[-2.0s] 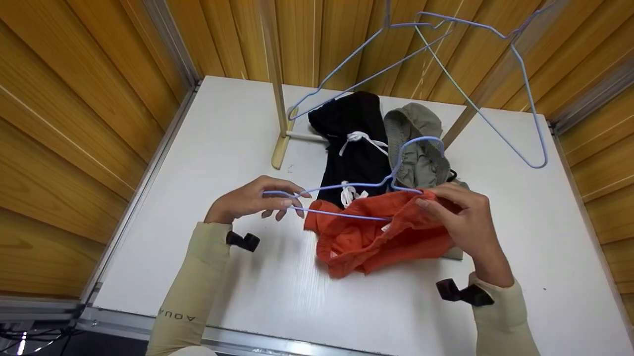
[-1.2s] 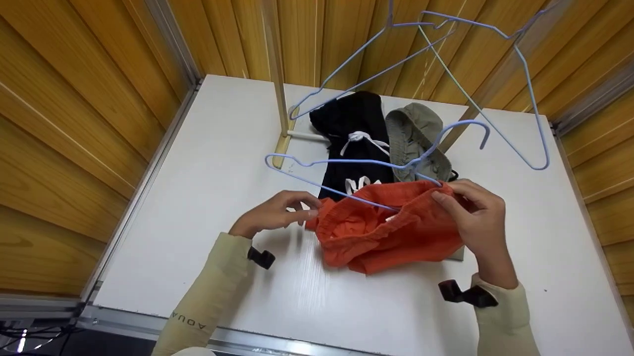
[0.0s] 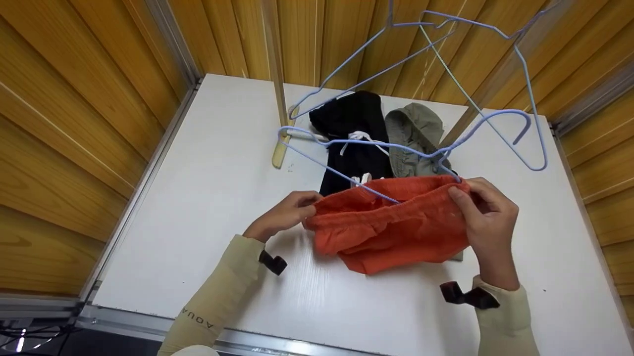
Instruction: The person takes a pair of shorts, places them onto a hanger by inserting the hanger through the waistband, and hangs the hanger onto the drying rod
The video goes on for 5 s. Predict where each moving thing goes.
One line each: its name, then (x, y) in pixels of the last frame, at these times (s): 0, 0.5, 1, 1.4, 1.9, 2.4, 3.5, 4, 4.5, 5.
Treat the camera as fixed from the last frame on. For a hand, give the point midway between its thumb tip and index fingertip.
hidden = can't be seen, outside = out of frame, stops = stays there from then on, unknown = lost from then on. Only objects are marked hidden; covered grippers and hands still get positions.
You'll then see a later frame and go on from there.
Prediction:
blue wire hanger: (414, 169) (412, 171) (407, 178) (409, 180) (406, 188) (404, 190) (402, 191) (401, 185) (398, 178) (394, 173)
left hand: (326, 213) (312, 194) (301, 182) (293, 179) (293, 173) (315, 178) (338, 197) (335, 189) (331, 184) (324, 180)
right hand: (459, 189) (460, 192) (458, 199) (462, 200) (456, 203) (451, 203) (450, 199) (454, 199) (462, 199) (471, 198)

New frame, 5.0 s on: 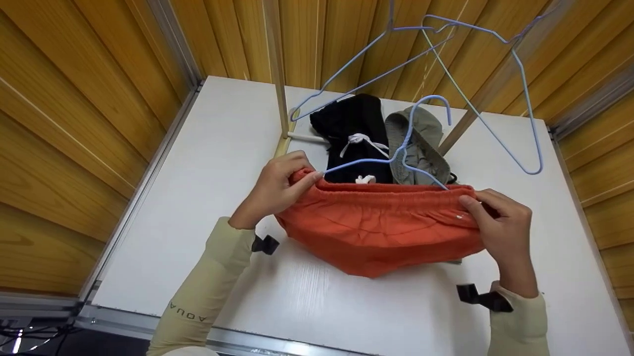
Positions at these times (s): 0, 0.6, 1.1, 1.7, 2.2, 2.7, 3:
orange-red shorts: (377, 225) (377, 224) (379, 226) (377, 228) (371, 228) (359, 219) (353, 211)
blue wire hanger: (393, 175) (391, 172) (391, 178) (385, 179) (373, 174) (352, 163) (341, 153)
left hand: (324, 181) (321, 180) (329, 199) (324, 200) (323, 199) (311, 190) (303, 181)

